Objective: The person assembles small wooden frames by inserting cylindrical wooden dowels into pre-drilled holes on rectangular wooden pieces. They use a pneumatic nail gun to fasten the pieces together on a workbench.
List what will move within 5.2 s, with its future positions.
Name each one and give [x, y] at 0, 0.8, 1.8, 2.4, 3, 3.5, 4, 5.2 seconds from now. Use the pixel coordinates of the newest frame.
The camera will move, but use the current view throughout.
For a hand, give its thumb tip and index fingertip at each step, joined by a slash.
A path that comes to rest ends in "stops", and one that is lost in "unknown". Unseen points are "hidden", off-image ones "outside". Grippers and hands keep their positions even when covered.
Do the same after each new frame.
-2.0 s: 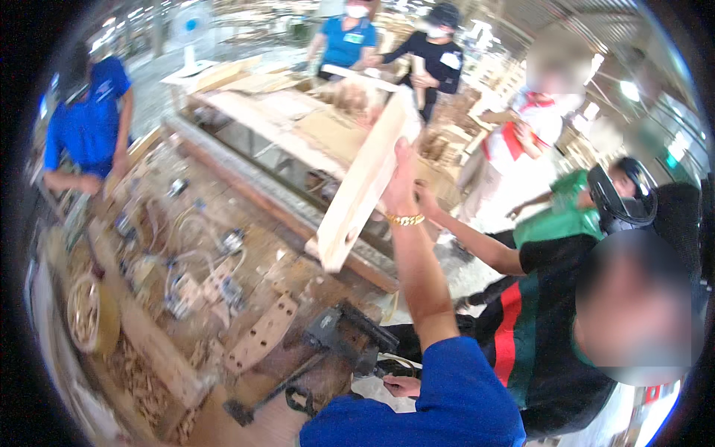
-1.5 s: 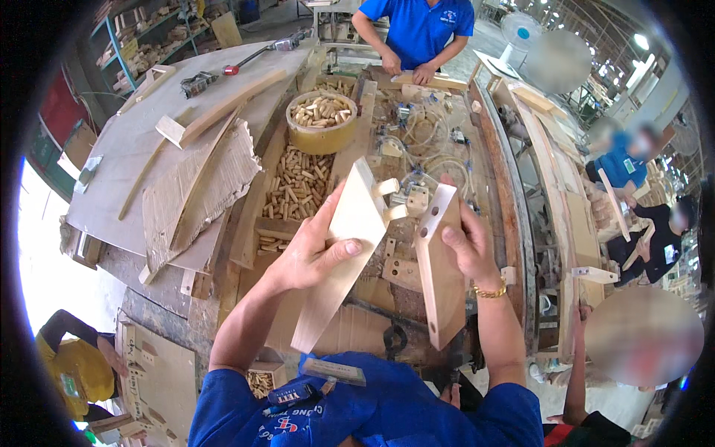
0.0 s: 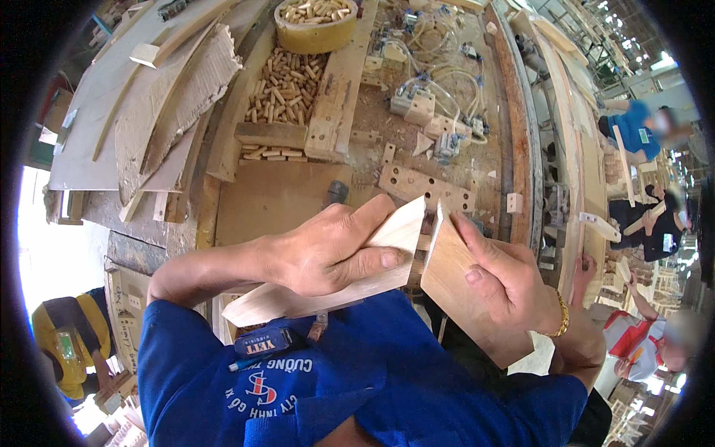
mitered wooden rail with drilled holes: [474, 288] [467, 43] [429, 166] [430, 173] stops
mitered wooden rail with two dowels: [330, 277] [354, 125] [368, 102] stops
left hand: [401, 263]/[390, 225] [379, 36]/[379, 45] [377, 119]/[363, 91] [373, 124]/[365, 101] [370, 127]/[366, 100] [372, 126]/[369, 98] [321, 99]/[312, 90] [317, 108]/[307, 92]
right hand: [467, 274]/[458, 212] [457, 148]/[485, 92] [449, 162]/[456, 143] [475, 169]/[475, 164] [489, 112]/[489, 112] [491, 122]/[493, 115] [389, 215]/[385, 208] [408, 170]/[412, 169]

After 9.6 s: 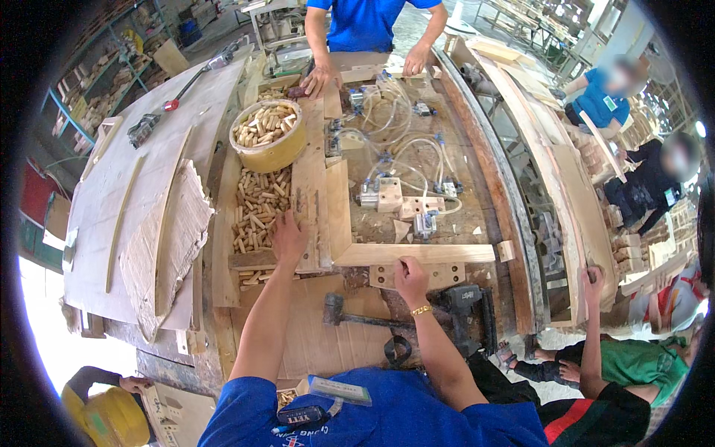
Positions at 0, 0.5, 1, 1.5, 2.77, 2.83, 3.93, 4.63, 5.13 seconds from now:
dark rubber mallet: [362, 318] [362, 318] [362, 318] [362, 318] [362, 318] [362, 318] [435, 233] [506, 189] [402, 269]
right hand: [396, 259]/[398, 260] [395, 260]/[398, 260] [395, 260]/[398, 259] [393, 260]/[397, 258] [389, 273]/[392, 271] [378, 291]/[382, 287] [453, 266]/[441, 276] [516, 198]/[467, 216] [408, 291]/[416, 295]

